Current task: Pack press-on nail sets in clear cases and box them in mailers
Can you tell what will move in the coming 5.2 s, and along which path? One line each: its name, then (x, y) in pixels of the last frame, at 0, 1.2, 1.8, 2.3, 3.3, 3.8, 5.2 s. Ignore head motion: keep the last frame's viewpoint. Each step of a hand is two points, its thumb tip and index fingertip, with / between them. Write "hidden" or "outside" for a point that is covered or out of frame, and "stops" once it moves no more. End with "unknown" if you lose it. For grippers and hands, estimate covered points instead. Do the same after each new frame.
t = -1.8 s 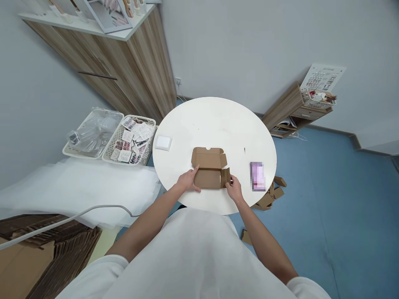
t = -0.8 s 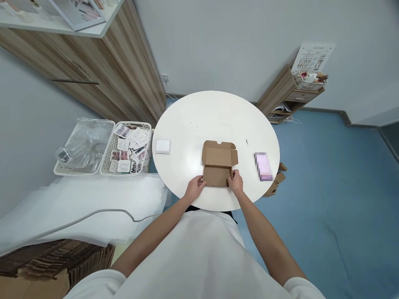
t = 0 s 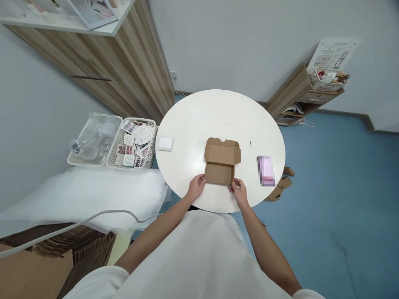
white foam-wrapped packet: (166, 144) (166, 144) (168, 146) (201, 158) (219, 170) (217, 170) hidden
left hand: (204, 180)/(205, 176) (162, 149)/(154, 150) (162, 149)/(162, 146) (194, 160)/(193, 157) (211, 170)/(210, 162) (208, 149)/(209, 149) (197, 175)/(205, 165)
right hand: (232, 181)/(232, 179) (170, 144)/(173, 138) (173, 148)/(175, 143) (206, 163)/(210, 155) (231, 170)/(228, 165) (238, 159)/(238, 156) (239, 173)/(231, 162)

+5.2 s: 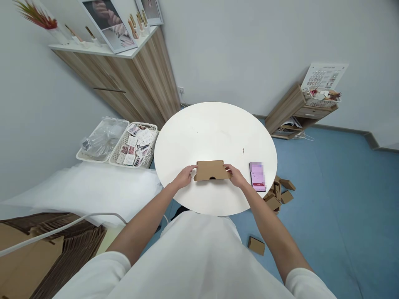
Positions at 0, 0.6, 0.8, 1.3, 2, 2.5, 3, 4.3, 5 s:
brown cardboard mailer box: (211, 171) (210, 174) (211, 174) (210, 175) (210, 169) (210, 169) (209, 170) (209, 179) (212, 177)
left hand: (189, 176)/(198, 167) (198, 179)/(196, 172) (198, 181)/(199, 172) (201, 182)/(201, 176) (198, 169)/(197, 161) (200, 171)/(198, 162) (197, 169)/(198, 164) (200, 186)/(196, 181) (202, 182)/(200, 175)
right hand: (230, 178)/(223, 166) (224, 177)/(226, 176) (222, 183)/(224, 178) (226, 176)/(225, 171) (224, 166)/(223, 170) (224, 168)/(223, 162) (224, 169)/(223, 164) (221, 186)/(223, 182) (226, 185)/(227, 179)

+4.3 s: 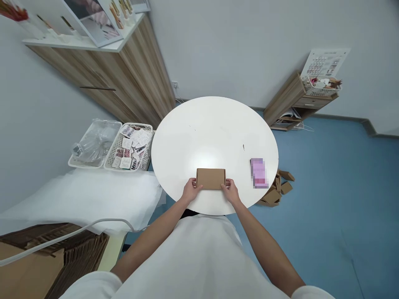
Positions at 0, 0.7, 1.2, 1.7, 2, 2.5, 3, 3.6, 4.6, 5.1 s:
brown cardboard mailer box: (211, 179) (214, 177) (293, 181) (313, 186) (313, 186) hidden hidden hidden hidden hidden
left hand: (202, 186)/(198, 181) (204, 182)/(201, 175) (284, 187)/(279, 174) (305, 201)/(297, 188) (269, 200)/(264, 193) (229, 198)/(226, 193) (193, 195)/(193, 189) (172, 193)/(170, 188) (123, 168)/(126, 164) (125, 168)/(128, 164)
right hand: (223, 185)/(225, 181) (229, 184)/(229, 178) (310, 196)/(310, 191) (322, 205)/(327, 201) (287, 195)/(286, 186) (255, 185)/(255, 176) (216, 192)/(215, 180) (188, 189)/(182, 185) (133, 163)/(133, 159) (135, 163)/(133, 161)

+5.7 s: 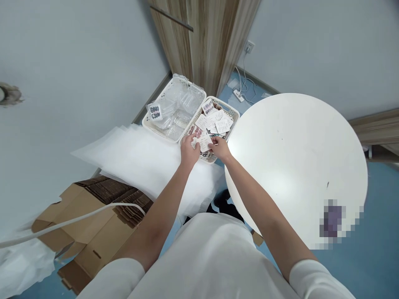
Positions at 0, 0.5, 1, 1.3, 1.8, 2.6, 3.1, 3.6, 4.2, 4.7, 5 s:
card of press-on nails: (203, 143) (242, 170) (297, 209) (314, 226) (307, 224) (305, 222) (306, 223) (304, 222) (283, 204) (249, 171) (240, 163)
left hand: (198, 145)/(197, 135) (243, 177)/(244, 170) (295, 213)/(290, 206) (309, 226)/(301, 215) (305, 231)/(298, 224) (299, 225)/(296, 216) (299, 235)/(305, 214) (295, 230)/(304, 211) (277, 212)/(282, 195) (243, 176)/(245, 163) (234, 168)/(235, 156)
right hand: (209, 146)/(209, 143) (243, 179)/(244, 172) (316, 222)/(312, 211) (334, 233)/(323, 224) (324, 232)/(315, 217) (325, 228)/(316, 218) (321, 233)/(315, 218) (308, 234)/(316, 217) (290, 217)/(293, 200) (254, 181)/(257, 167) (242, 171)/(247, 159)

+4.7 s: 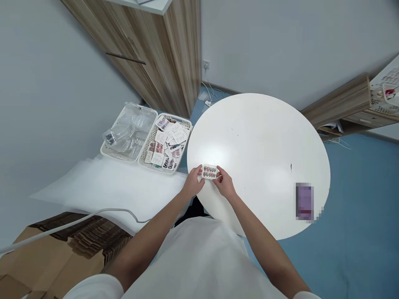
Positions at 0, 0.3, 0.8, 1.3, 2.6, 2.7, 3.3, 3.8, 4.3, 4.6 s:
card of press-on nails: (209, 172) (202, 167) (201, 166) (202, 161) stops
left hand: (203, 179)/(203, 165) (196, 173)/(196, 161) (194, 176)/(195, 164) (195, 174)/(196, 160) (200, 220)/(197, 208) (197, 223)/(193, 210) (151, 211)/(152, 201) (138, 164)/(136, 159) (148, 133)/(139, 129) (148, 131)/(141, 128)
right hand: (215, 180)/(217, 166) (205, 174)/(209, 161) (205, 176)/(210, 167) (203, 173)/(209, 163) (221, 210)/(219, 206) (217, 213)/(215, 208) (169, 200)/(171, 194) (154, 148)/(155, 142) (147, 127)/(144, 118) (146, 129)/(145, 117)

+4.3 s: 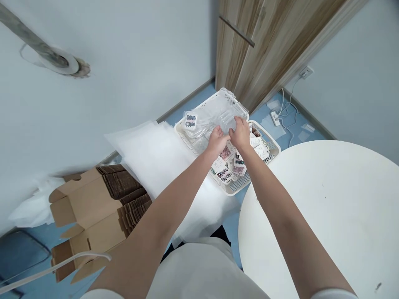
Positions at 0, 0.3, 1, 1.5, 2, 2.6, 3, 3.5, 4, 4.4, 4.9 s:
clear plastic hinged case: hidden (229, 127) (199, 169) (225, 275) outside outside outside outside outside outside outside
left hand: (231, 138)/(221, 125) (231, 135)/(222, 124) (193, 181)/(187, 165) (213, 273)/(208, 252) outside outside outside outside outside outside outside
right hand: (231, 128)/(233, 117) (228, 129)/(234, 116) (205, 179)/(210, 162) outside/(237, 295) outside outside outside outside outside outside outside

